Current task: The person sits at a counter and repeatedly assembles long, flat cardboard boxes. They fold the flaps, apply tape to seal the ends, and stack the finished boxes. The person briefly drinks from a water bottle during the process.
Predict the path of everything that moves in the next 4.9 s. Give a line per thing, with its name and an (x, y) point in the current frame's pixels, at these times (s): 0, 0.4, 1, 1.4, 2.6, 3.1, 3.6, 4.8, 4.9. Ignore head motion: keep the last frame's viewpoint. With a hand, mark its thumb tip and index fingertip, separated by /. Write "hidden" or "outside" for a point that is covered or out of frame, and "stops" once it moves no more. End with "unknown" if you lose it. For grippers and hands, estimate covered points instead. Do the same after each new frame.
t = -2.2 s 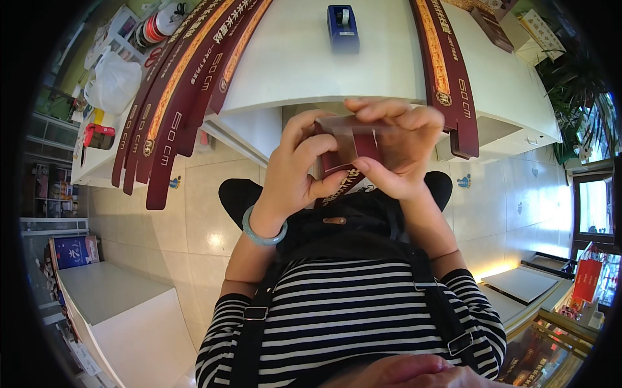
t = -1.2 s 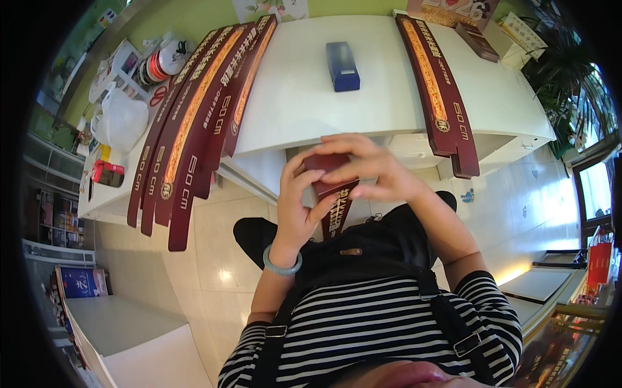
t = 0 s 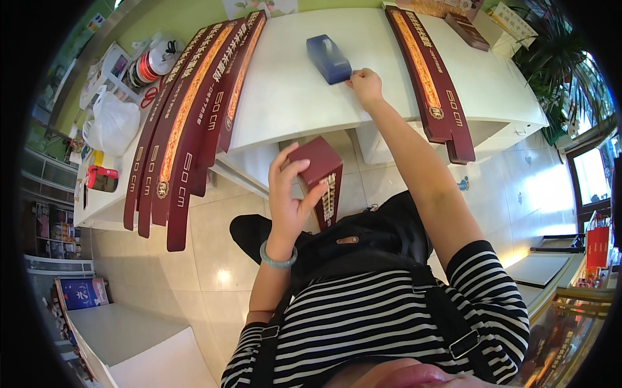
long maroon cardboard box: (321, 177) (326, 161) (346, 161) (336, 157) (192, 105) (195, 110) stops
long maroon cardboard box: (432, 75) (432, 75) (432, 75) (432, 75) (432, 75) (432, 75) (430, 71) (281, 195) (282, 197)
left hand: (325, 184)/(305, 160) (339, 171)/(322, 150) (358, 180)/(350, 156) (366, 184)/(341, 144) (241, 71)/(221, 45) (338, 159)/(326, 124) (347, 185)/(336, 151) (320, 234)/(272, 149) (321, 228)/(273, 152)
right hand: (348, 75)/(348, 77) (361, 144)/(354, 153) (366, 158)/(364, 171) (338, 191)/(350, 174) (516, 335)/(529, 346) (449, 149)/(464, 82) (425, 84)/(447, 79) (322, 227)/(308, 158) (322, 223)/(308, 160)

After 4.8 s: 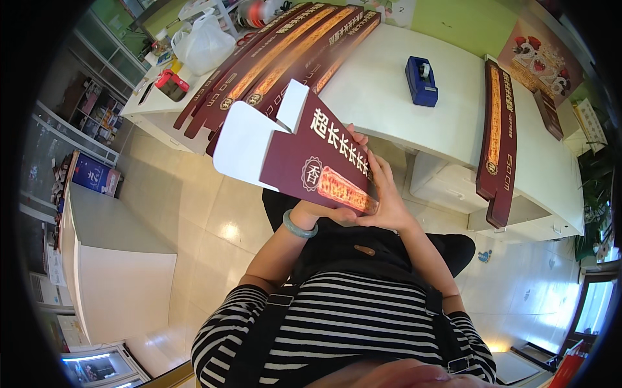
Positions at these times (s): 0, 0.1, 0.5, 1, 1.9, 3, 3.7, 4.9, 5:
long maroon cardboard box: (335, 165) (335, 168) (312, 168) (303, 111) (378, 171) (414, 185) (407, 177) stops
left hand: (353, 214)/(346, 125) (355, 210)/(346, 128) (310, 189)/(289, 114) (352, 188)/(342, 161) (381, 204)/(380, 155) (406, 213)/(391, 140) (402, 204)/(387, 128) (408, 204)/(398, 137) (410, 205)/(401, 138)
right hand: (352, 217)/(371, 151) (354, 214)/(370, 152) (364, 213)/(379, 166) (363, 198)/(371, 186) (378, 211)/(420, 165) (418, 187)/(417, 167) (415, 190)/(407, 166) (402, 181)/(402, 153) (401, 181)/(401, 152)

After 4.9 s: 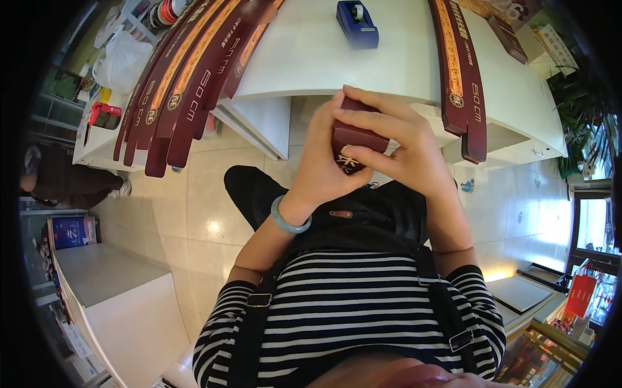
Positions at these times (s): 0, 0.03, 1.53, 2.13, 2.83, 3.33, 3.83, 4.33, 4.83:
long maroon cardboard box: (357, 138) (358, 137) (312, 146) (318, 135) (341, 115) (338, 113) (302, 60) (227, 40) (233, 44)
long maroon cardboard box: (462, 68) (462, 68) (462, 68) (462, 68) (462, 68) (462, 68) (462, 68) (462, 51) (402, 45)
left hand: (371, 163)/(340, 93) (373, 163)/(343, 93) (310, 160)/(303, 136) (315, 150)/(307, 124) (350, 136)/(347, 111) (346, 134)/(327, 91) (318, 80)/(290, 35) (262, 17)/outside (401, 97)/(415, 80)
right hand: (355, 143)/(346, 112) (353, 143)/(344, 112) (362, 23)/(361, 30) (362, 44)/(362, 48) (355, 109)/(356, 125) (336, 150)/(358, 113) (433, 75)/(454, 57) (435, 89)/(463, 74) (397, 168)/(423, 109)

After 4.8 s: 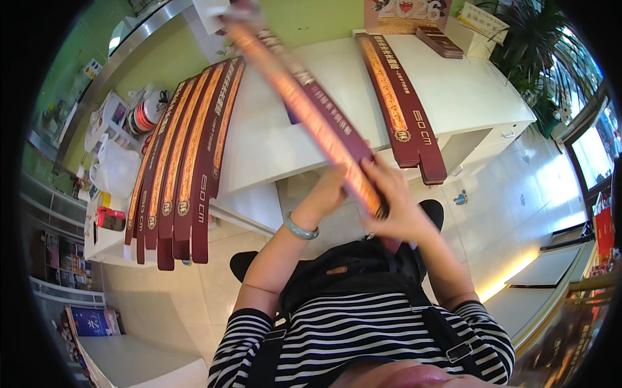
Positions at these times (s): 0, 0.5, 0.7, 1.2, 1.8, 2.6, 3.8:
long maroon cardboard box: (321, 121) (257, 194) (280, 230) (249, 252) (232, 252) (265, 223) (280, 202)
left hand: (340, 162)/(356, 136) (309, 222)/(276, 166) (316, 260)/(267, 192) (258, 278)/(213, 217) (252, 273)/(212, 200) (239, 217)/(229, 207) (291, 210)/(270, 160)
right hand: (365, 220)/(368, 161) (303, 242)/(301, 168) (311, 254)/(297, 191) (316, 254)/(303, 204) (313, 258)/(310, 225) (332, 233)/(328, 217) (318, 233)/(318, 180)

